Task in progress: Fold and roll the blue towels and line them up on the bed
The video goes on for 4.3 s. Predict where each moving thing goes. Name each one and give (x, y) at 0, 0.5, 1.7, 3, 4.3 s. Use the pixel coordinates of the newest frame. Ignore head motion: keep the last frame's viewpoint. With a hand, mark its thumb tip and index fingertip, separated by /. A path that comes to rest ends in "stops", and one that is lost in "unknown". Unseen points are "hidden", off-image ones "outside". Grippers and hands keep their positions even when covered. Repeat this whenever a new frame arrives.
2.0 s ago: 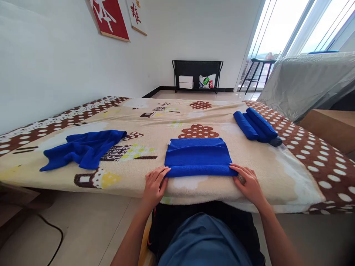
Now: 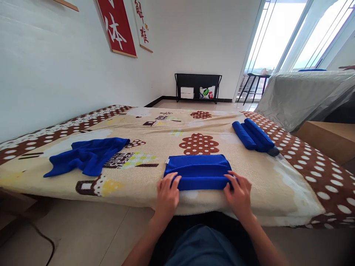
left hand: (175, 187)/(183, 177) (187, 178)/(187, 172) (198, 175)/(199, 172) (188, 170)/(186, 164) (173, 159)/(174, 157)
right hand: (228, 184)/(223, 177) (221, 175)/(221, 169) (206, 173)/(203, 170) (212, 168)/(215, 165) (222, 161)/(224, 159)

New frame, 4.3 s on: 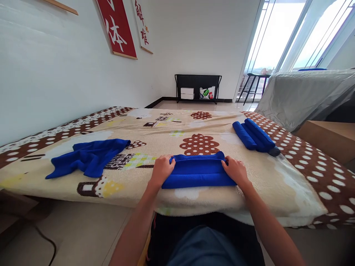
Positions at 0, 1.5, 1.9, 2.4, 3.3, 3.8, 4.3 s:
left hand: (174, 160)/(175, 158) (181, 162)/(184, 159) (168, 153)/(171, 151) (168, 188)/(172, 178) (184, 182)/(193, 172) (181, 170)/(180, 166) (168, 189)/(177, 178)
right hand: (223, 161)/(224, 160) (215, 161)/(212, 158) (223, 155)/(219, 153) (232, 187)/(228, 174) (217, 181)/(209, 173) (220, 169)/(218, 164) (234, 188)/(226, 175)

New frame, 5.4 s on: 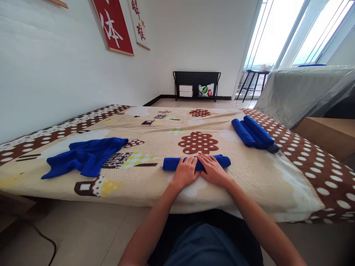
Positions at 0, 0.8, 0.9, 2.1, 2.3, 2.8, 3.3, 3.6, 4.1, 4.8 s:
blue towel: (197, 163) (196, 161) (197, 161) (195, 166) (195, 164) (195, 163) (199, 161) (214, 149) (218, 144) (259, 136)
left hand: (198, 170)/(199, 159) (170, 169)/(177, 158) (170, 168)/(177, 158) (183, 173)/(182, 161) (179, 172)/(178, 161) (178, 172)/(177, 161) (178, 171)/(177, 161) (191, 176)/(192, 166) (214, 185)/(209, 182) (213, 187)/(212, 178)
right hand: (203, 171)/(196, 156) (224, 164)/(217, 157) (223, 163)/(217, 156) (209, 171)/(207, 158) (216, 169)/(213, 157) (223, 167)/(216, 157) (222, 162)/(218, 154) (234, 136)/(225, 126) (217, 117)/(214, 115) (279, 75)/(281, 88)

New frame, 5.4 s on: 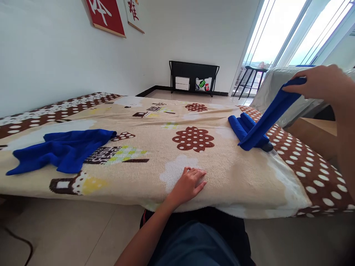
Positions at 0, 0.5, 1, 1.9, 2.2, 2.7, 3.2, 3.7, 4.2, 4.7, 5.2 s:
blue towel: (270, 117) (247, 127) stops
blue towel: (65, 149) (65, 149) (65, 149) (172, 150) (185, 151) (187, 150) (187, 151) (186, 151) (186, 150) (191, 150) (194, 154)
left hand: (205, 183)/(208, 177) (205, 184)/(208, 177) (161, 162)/(164, 157) (200, 159)/(202, 151) (203, 162)/(208, 156) (205, 162)/(208, 158) (205, 160)/(198, 166) (205, 165)/(203, 166) (205, 165)/(204, 164) (191, 151)/(189, 150) (195, 159)/(197, 155)
right hand: (288, 76)/(300, 79) (252, 137)/(253, 132) (255, 137)/(259, 129) (212, 147)/(211, 155) (205, 155)/(207, 160) (207, 161)/(204, 160) (206, 156)/(211, 159) (205, 160)/(211, 165) (207, 164)/(211, 164) (220, 152)/(220, 152) (219, 157)/(215, 148)

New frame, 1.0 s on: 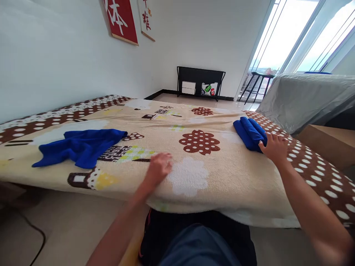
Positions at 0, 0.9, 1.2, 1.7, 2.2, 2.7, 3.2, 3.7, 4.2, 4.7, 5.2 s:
blue towel: (83, 147) (181, 151) (194, 152) (195, 151) (195, 152) (195, 152) (194, 151) (199, 152) (202, 155) (201, 158) (203, 155)
left hand: (169, 162)/(171, 158) (206, 161)/(208, 153) (209, 164)/(214, 158) (211, 164)/(214, 160) (211, 162)/(205, 168) (212, 167)/(210, 168) (211, 167)/(210, 166) (198, 152)/(195, 151) (202, 161)/(204, 156) (189, 149)/(194, 148) (172, 148)/(174, 144)
right hand: (261, 142)/(266, 133) (219, 149)/(217, 157) (212, 157)/(213, 162) (214, 163)/(210, 162) (213, 158)/(217, 162) (212, 162)/(217, 167) (213, 166)/(217, 167) (227, 154)/(227, 155) (225, 160)/(221, 151) (214, 163)/(213, 163) (231, 162)/(233, 157)

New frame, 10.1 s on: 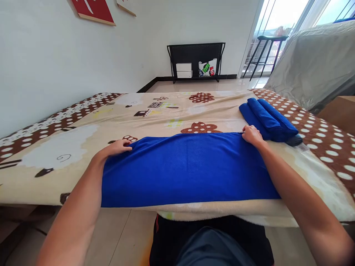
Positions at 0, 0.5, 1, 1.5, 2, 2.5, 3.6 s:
blue towel: (187, 168) (186, 168) (187, 161) (187, 157) stops
left hand: (133, 148)/(132, 147) (129, 131)/(126, 135) (130, 127)/(128, 128) (152, 125)/(154, 121) (191, 136)/(194, 127) (174, 135)/(174, 127) (133, 134)/(129, 129)
right hand: (245, 134)/(243, 132) (245, 129)/(245, 126) (242, 125)/(242, 123) (230, 124)/(226, 121) (192, 133)/(185, 126) (202, 132)/(200, 128) (234, 130)/(239, 121)

